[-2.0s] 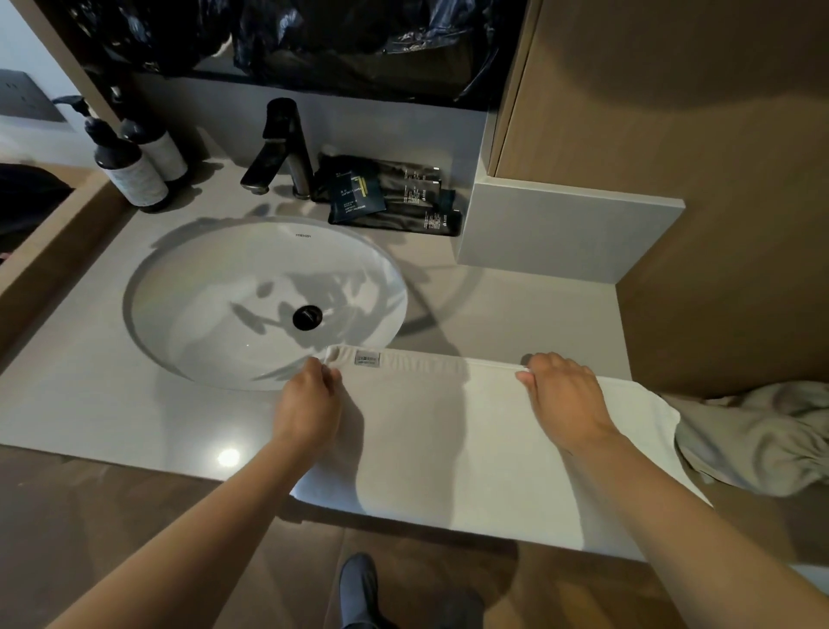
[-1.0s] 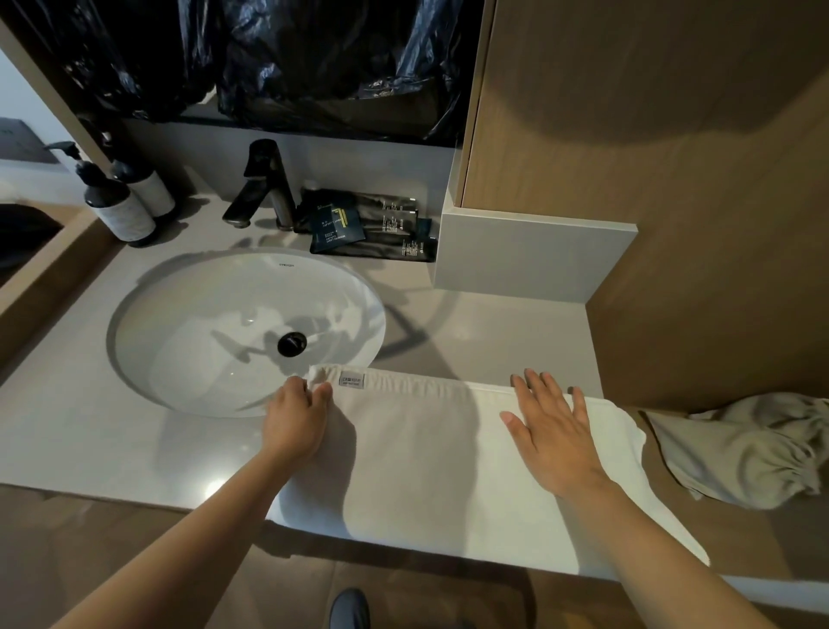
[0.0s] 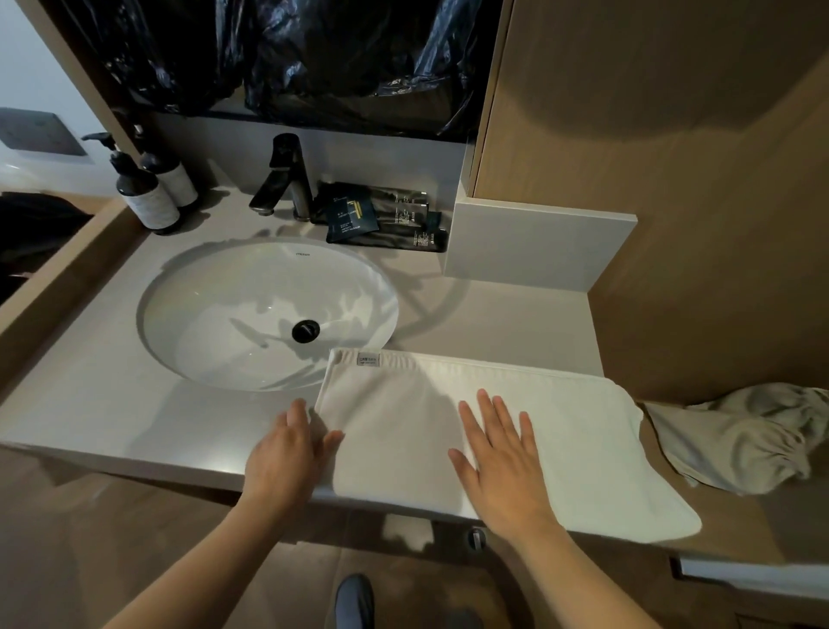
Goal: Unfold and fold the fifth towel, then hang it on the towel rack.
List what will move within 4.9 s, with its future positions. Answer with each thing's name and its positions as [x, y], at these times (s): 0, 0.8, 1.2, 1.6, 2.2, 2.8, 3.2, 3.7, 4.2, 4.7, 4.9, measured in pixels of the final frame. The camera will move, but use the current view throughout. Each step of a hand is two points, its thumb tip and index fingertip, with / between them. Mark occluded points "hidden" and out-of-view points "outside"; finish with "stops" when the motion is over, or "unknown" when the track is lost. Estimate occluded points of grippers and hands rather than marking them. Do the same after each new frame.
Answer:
white towel with a small label: [492, 441] [492, 441] [518, 464] [538, 462] [590, 417] [597, 231] hidden hidden hidden hidden hidden
left hand: [340, 431]/[311, 411] [546, 431]/[533, 385] [614, 413]/[595, 377] [633, 389]/[587, 370] [638, 287]/[619, 305] outside outside unknown
right hand: [448, 449]/[465, 396] [654, 496]/[680, 485] [668, 503]/[693, 518] [667, 508]/[657, 514] [793, 415]/[774, 407] outside unknown

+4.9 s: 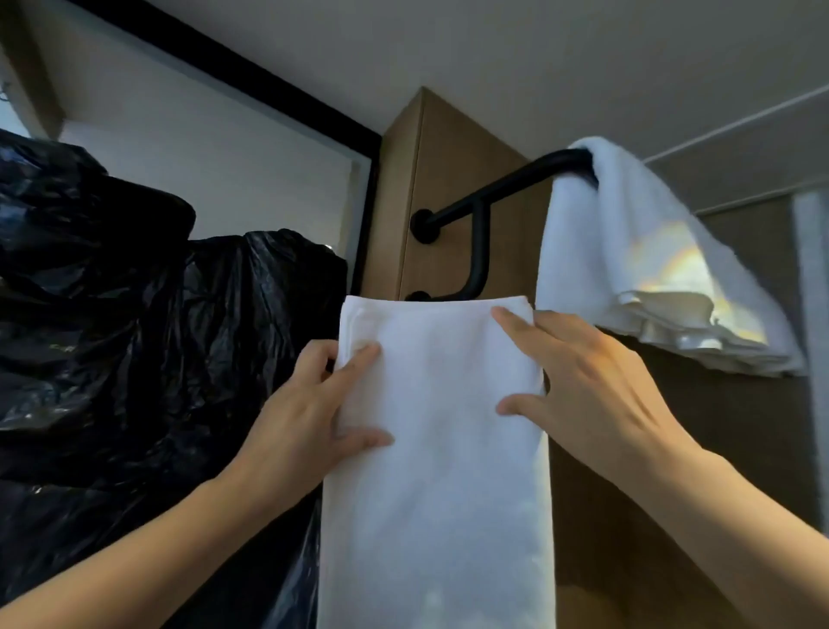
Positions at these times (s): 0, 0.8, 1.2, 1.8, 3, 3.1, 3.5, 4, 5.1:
white towel with a small label: [438, 499] [469, 340] [467, 327] [480, 330] [451, 328] [449, 325] [448, 321] [452, 319] [482, 311]
left hand: [390, 440]/[373, 339] [449, 257]/[414, 213] [447, 215]/[445, 228] [415, 268]/[405, 274] [409, 237]/[425, 252] [402, 234]/[419, 248] [400, 224]/[414, 235] [403, 226]/[420, 241] [426, 193]/[404, 209]
right hand: [493, 406]/[495, 301] [491, 229]/[480, 157] [492, 213]/[493, 154] [491, 204]/[497, 180] [492, 160]/[515, 144] [503, 154]/[515, 139] [487, 212]/[504, 168] [492, 227]/[500, 156] [514, 149]/[543, 153]

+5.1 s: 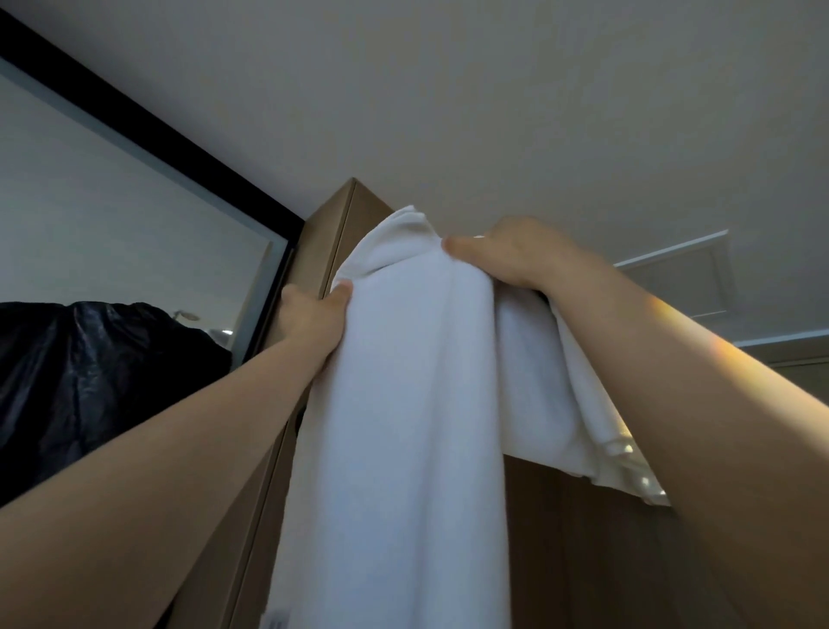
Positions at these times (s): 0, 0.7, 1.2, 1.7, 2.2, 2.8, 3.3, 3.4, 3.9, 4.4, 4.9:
white towel with a small label: [402, 434] [418, 435] [430, 450] [396, 461] [401, 403] [414, 426] [385, 412] [387, 383] [380, 376] [380, 384] [383, 353]
left hand: [341, 279]/[313, 295] [364, 265]/[377, 293] [360, 362]/[375, 384] [345, 333]/[360, 361] [353, 276]/[341, 307] [340, 368]/[356, 401] [319, 339]/[329, 362] [318, 308]/[327, 329] [327, 315]/[331, 340] [303, 369]/[312, 408] [301, 354]/[313, 372]
right hand: [448, 240]/[478, 252] [450, 239]/[476, 254] [454, 237]/[480, 254] [456, 339]/[483, 387] [461, 248]/[470, 262] [474, 280]/[470, 290] [417, 363]/[438, 327] [423, 328]/[439, 301] [422, 321]/[441, 286] [421, 405]/[430, 403] [415, 344]/[426, 339]

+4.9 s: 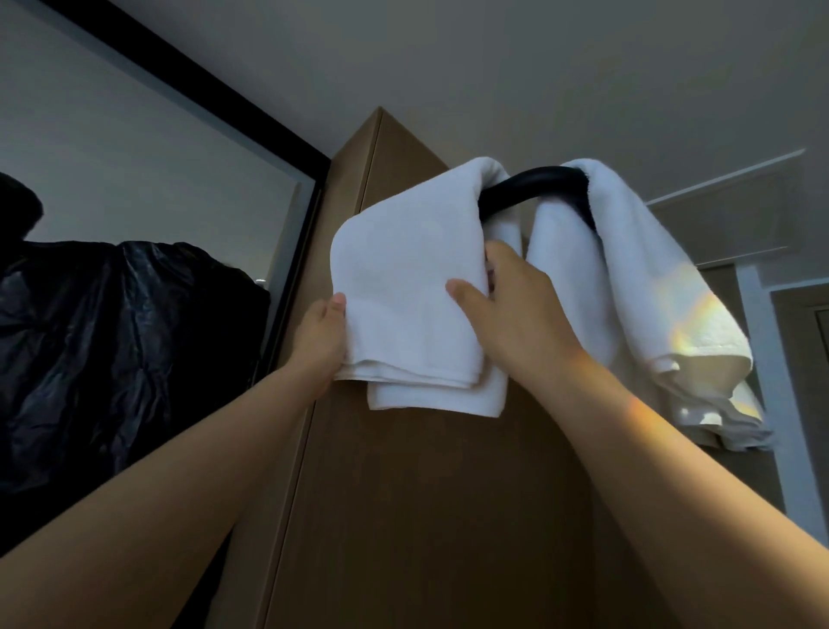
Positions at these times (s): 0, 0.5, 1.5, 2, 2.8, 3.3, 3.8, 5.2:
white towel with a small label: [417, 285] [424, 300] [437, 287] [430, 277] [448, 288] [437, 287] [427, 294] [430, 287]
left hand: [336, 290]/[348, 308] [337, 322]/[337, 330] [465, 377]/[427, 297] [426, 354]/[415, 296] [456, 367]/[430, 389] [464, 422]/[477, 378] [359, 366]/[382, 391] [374, 373]/[390, 378]
right hand: [451, 271]/[462, 267] [519, 397]/[523, 370] [531, 356]/[554, 346] [487, 331]/[498, 361] [502, 371]/[511, 372] [482, 334]/[496, 392] [466, 374]/[494, 386] [428, 298]/[521, 258]

